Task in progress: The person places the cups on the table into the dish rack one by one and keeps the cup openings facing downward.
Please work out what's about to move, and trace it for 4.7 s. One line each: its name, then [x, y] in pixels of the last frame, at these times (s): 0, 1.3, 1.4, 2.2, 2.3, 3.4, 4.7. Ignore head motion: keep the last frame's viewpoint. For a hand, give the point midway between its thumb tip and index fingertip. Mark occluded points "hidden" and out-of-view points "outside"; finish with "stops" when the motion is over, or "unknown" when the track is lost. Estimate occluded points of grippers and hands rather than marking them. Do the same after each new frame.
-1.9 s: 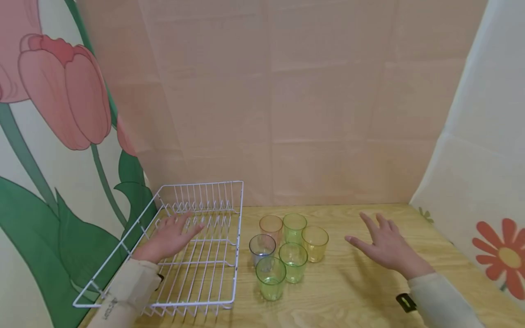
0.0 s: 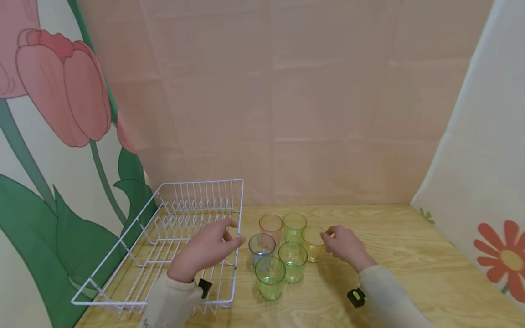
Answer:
yellow transparent cup: [314, 243] [317, 230] [314, 231] [293, 248] [293, 248] [295, 249] [290, 250]
left hand: [256, 233] [275, 231] [277, 231] [297, 237] [297, 237] [301, 241] [296, 234]
right hand: [336, 235] [343, 222] [340, 223] [319, 238] [319, 238] [317, 227] [308, 234]

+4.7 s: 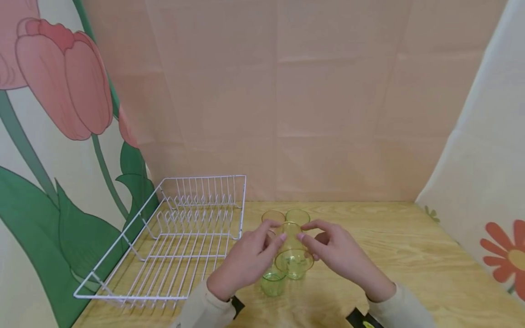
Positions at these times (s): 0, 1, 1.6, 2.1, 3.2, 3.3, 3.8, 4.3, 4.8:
yellow transparent cup: [293, 248] [292, 248] [293, 252] [293, 252] [263, 253] [255, 254] [207, 239] [175, 231] [163, 233]
left hand: [299, 231] [304, 237] [303, 244] [300, 237] [276, 248] [268, 247] [218, 227] [185, 221] [170, 228]
right hand: [311, 232] [312, 235] [308, 243] [306, 246] [304, 256] [305, 255] [314, 250] stops

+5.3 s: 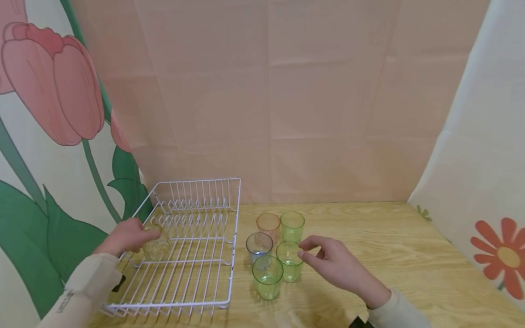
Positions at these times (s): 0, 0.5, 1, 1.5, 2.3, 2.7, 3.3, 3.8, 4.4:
left hand: [163, 237] [163, 241] [163, 235] [163, 230] [163, 229] [162, 226] [192, 222] [227, 221] [259, 225]

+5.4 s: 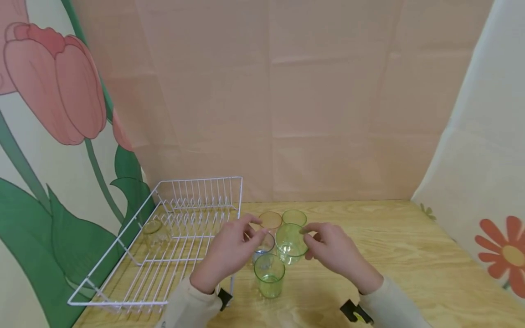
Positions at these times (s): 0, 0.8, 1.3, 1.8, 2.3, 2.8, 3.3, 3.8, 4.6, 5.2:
left hand: [281, 228] [293, 237] [294, 237] [298, 241] [301, 244] [302, 250] [302, 238] [300, 242] stops
right hand: [316, 235] [314, 238] [312, 234] [315, 227] [314, 227] [312, 229] [311, 230] [311, 231] [308, 238] [303, 243]

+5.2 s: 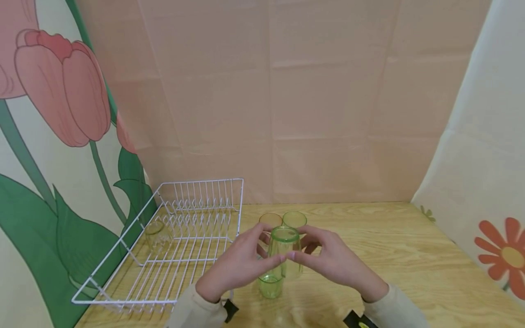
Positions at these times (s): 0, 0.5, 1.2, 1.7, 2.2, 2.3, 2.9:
green transparent cup: [285, 252] [284, 254] [279, 257] [268, 256] [236, 237] [228, 235] [196, 226]
left hand: [296, 242] [296, 243] [296, 248] [284, 247] [248, 227] [239, 224] [205, 217]
right hand: [301, 243] [300, 247] [297, 251] [298, 253] stops

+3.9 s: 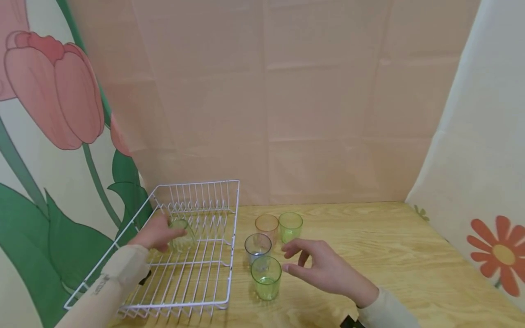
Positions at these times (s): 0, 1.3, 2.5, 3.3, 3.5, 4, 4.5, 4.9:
left hand: [193, 230] [188, 232] [202, 227] [258, 253] [263, 257] [265, 262] [266, 260] [267, 257]

